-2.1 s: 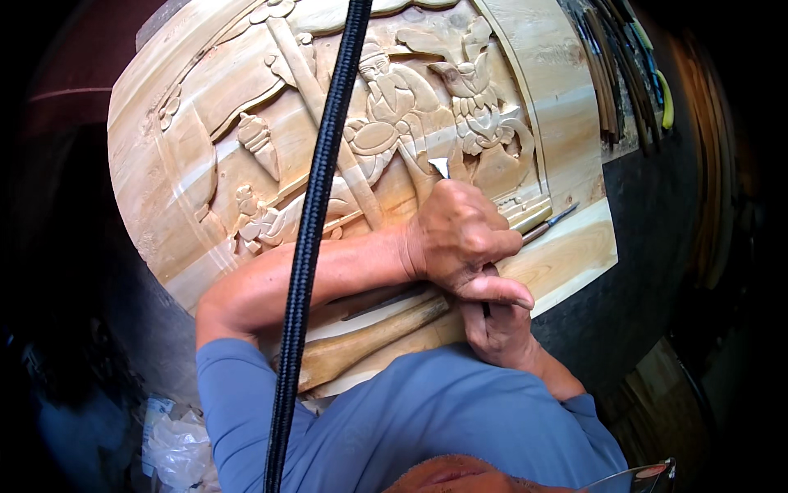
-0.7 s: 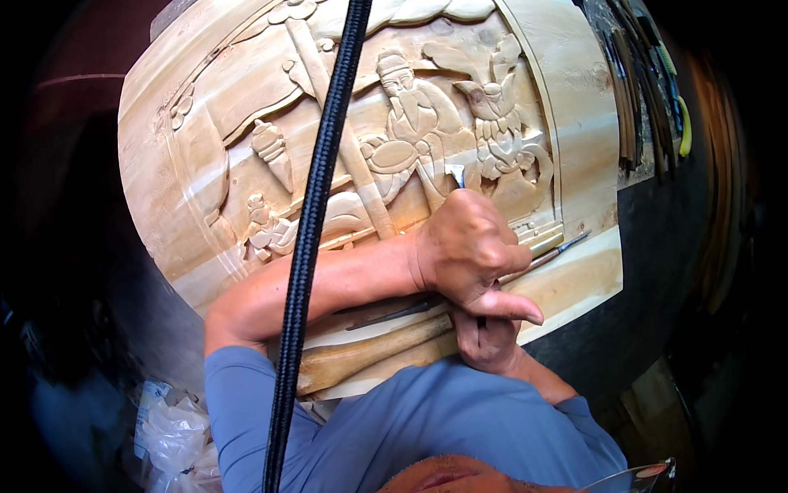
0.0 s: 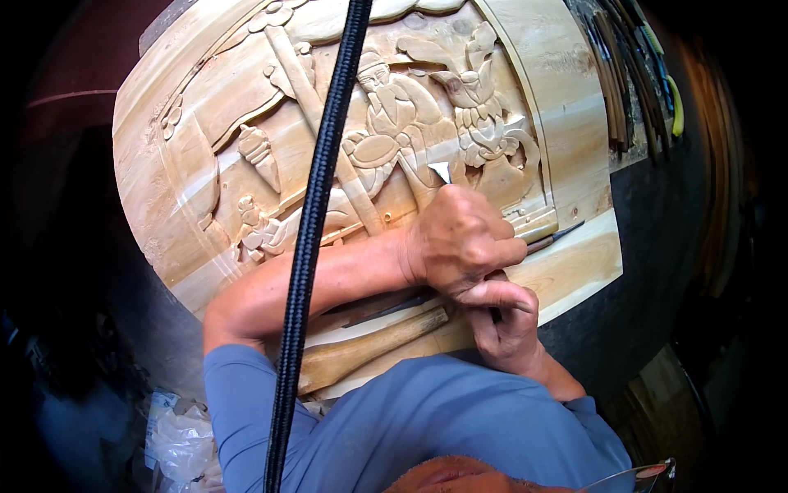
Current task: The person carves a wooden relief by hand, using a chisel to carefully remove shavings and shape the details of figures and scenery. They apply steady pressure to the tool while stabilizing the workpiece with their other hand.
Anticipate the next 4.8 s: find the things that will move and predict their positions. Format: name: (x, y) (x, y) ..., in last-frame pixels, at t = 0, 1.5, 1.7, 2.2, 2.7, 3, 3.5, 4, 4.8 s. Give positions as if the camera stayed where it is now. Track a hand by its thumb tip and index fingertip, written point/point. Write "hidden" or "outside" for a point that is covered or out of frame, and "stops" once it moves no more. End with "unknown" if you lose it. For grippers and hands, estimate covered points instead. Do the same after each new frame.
wide-bladed carving chisel with dark wooden handle: (469, 240) (465, 240) (465, 245) (460, 234) (453, 231) (456, 226) (455, 226) (456, 222) (454, 217)
left hand: (524, 307)/(481, 258) (525, 304)/(476, 258) (523, 309)/(476, 263) (522, 300)/(472, 255) (517, 301)/(465, 252) (520, 300)/(469, 249) (516, 301)/(463, 248) (520, 294)/(465, 242) (522, 290)/(465, 240)
right hand: (462, 297)/(462, 290) (467, 297)/(460, 289) (466, 301)/(461, 290) (453, 296)/(456, 278) (448, 292)/(447, 279) (444, 288)/(450, 281) (443, 286)/(451, 279) (446, 284)/(449, 273) (443, 278)/(448, 267)

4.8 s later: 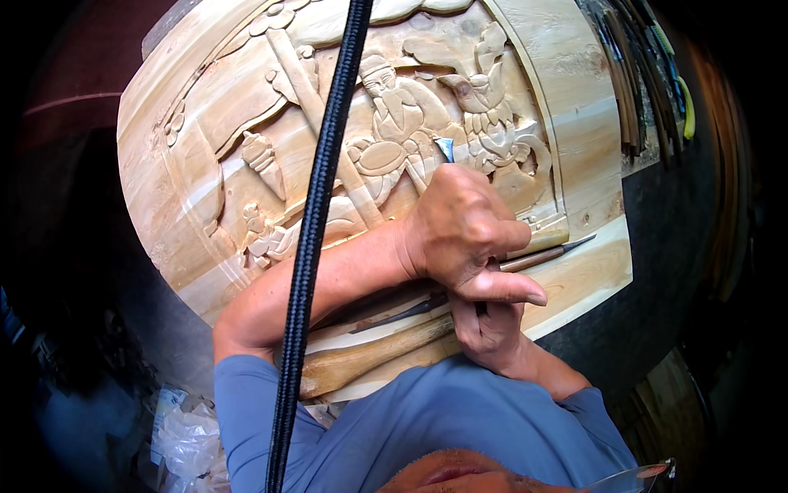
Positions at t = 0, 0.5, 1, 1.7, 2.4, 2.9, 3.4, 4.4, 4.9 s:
wide-bladed carving chisel with dark wooden handle: (465, 224) (475, 242) (468, 239) (469, 236) (473, 236) (486, 256) (501, 245) stops
left hand: (532, 301)/(476, 248) (529, 322)/(484, 262) (529, 311)/(481, 260) (533, 302)/(477, 259) (533, 299)/(486, 260) (518, 323)/(493, 281) (528, 315)/(537, 260) (553, 297)/(515, 258) (555, 297)/(514, 261)
right hand: (453, 285)/(458, 275) (467, 304)/(469, 271) (456, 300)/(464, 290) (456, 294)/(458, 282) (459, 291)/(460, 289) (485, 305)/(472, 311) (513, 278)/(511, 269) (524, 273)/(525, 277) (524, 276)/(522, 277)

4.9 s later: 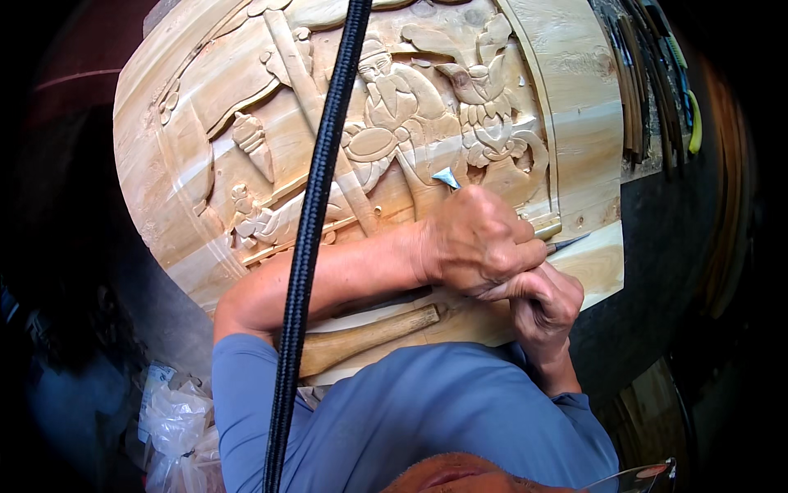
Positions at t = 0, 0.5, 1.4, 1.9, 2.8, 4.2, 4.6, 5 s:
wide-bladed carving chisel with dark wooden handle: (495, 238) (492, 234) (498, 228) (498, 227) (536, 190) (361, 292) (343, 284) (392, 279)
pair of slim wooden-handled chisels: (549, 240) (549, 240) (549, 240) (549, 240) (549, 240) (523, 288) (652, 141) (644, 63)
left hand: (542, 298)/(503, 257) (542, 294)/(503, 257) (547, 289)/(505, 251) (548, 282)/(506, 250) (569, 245)/(593, 179) (368, 289)/(375, 258) (353, 282)/(363, 253) (407, 277)/(417, 258)
right hand: (512, 273)/(509, 274) (515, 271)/(510, 278) (513, 270)/(509, 277) (510, 266)/(509, 278) (565, 210)/(563, 203) (525, 266)/(533, 263) (627, 150)/(630, 143) (637, 75)/(647, 92)

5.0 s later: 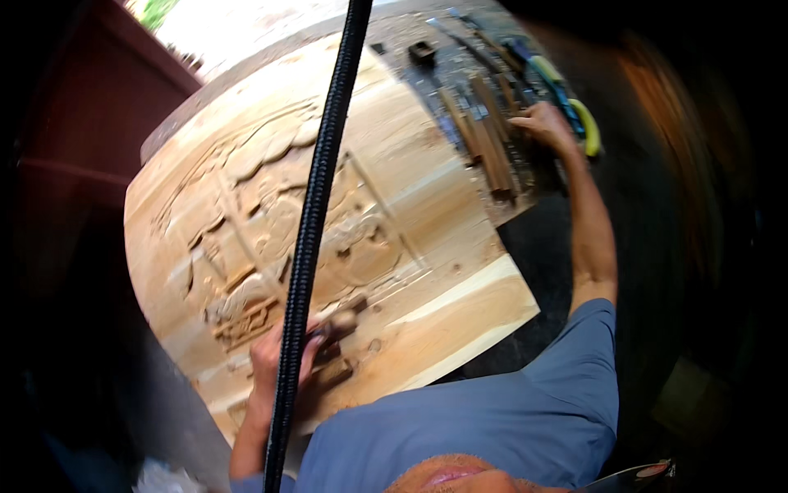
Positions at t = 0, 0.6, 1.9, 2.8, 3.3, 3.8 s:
wide-bladed carving chisel with dark wooden handle: (308, 338) (387, 244) (392, 228) (382, 228) (381, 228) (392, 227)
pair of slim wooden-handled chisels: (513, 108) (473, 140) hidden hidden hidden hidden
left hand: (322, 338)/(321, 320) (412, 247)/(420, 220) (419, 224)/(411, 176) (404, 215)/(399, 175) (402, 218)/(394, 182) (419, 224)/(409, 180)
right hand: (514, 123)/(531, 133) (439, 213)/(444, 196) (426, 226)/(416, 214) (415, 226)/(405, 212) (411, 229)/(402, 214) (425, 218)/(418, 212)

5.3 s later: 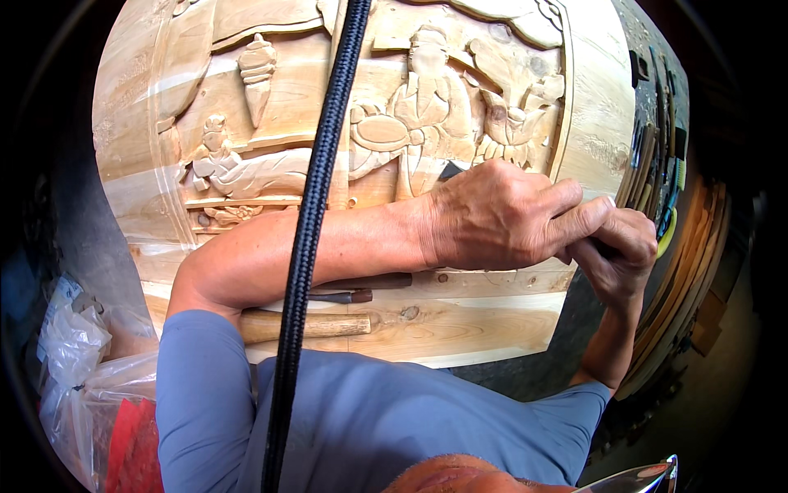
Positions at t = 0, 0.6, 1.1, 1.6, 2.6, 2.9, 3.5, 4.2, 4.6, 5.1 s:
wide-bladed carving chisel with dark wooden handle: (531, 210) (531, 204) (534, 201) (539, 195) (538, 193) (537, 195) (539, 193) (539, 206) (541, 198) (542, 194)
left hand: (561, 242)/(610, 199) (562, 227)/(612, 189) (564, 211)/(613, 171) (560, 214)/(614, 200) (557, 212)/(608, 196) (556, 212)/(606, 196) (553, 209)/(610, 191) (551, 223)/(612, 215) (553, 215)/(619, 204) (551, 210)/(617, 198)
right hand: (567, 232)/(572, 224) (567, 225)/(572, 216) (570, 222)/(575, 199) (732, 238)/(648, 175) (731, 216)/(650, 178) (732, 215)/(650, 179) (738, 234)/(652, 183) (729, 256)/(641, 207) (753, 270)/(659, 171) (752, 267)/(671, 176)

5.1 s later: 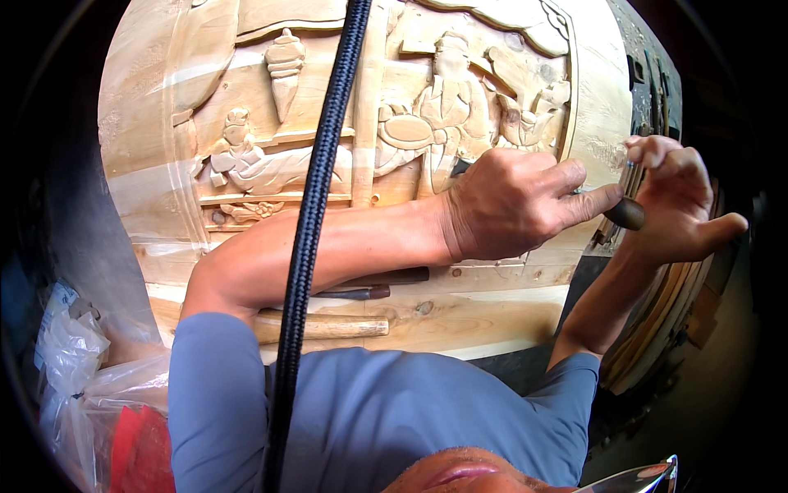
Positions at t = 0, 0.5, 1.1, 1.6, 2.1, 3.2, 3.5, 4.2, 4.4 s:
wide-bladed carving chisel with dark wooden handle: (549, 191) (554, 204) (526, 282) (485, 266) (471, 266) (471, 255) (465, 248) (434, 246) (429, 240)
left hand: (558, 205)/(619, 193) (566, 222)/(621, 219) (528, 312)/(559, 307) (500, 340)/(543, 290) (490, 339)/(475, 280) (512, 319)/(477, 271) (514, 314)/(474, 268) (476, 338)/(446, 262) (473, 338)/(443, 261)
right hand: (743, 252)/(666, 172) (739, 261)/(677, 180) (532, 342)/(539, 301) (486, 302)/(502, 283) (467, 304)/(463, 308) (472, 300)/(468, 298) (442, 299)/(445, 292) (386, 303)/(392, 291) (375, 302)/(382, 292)

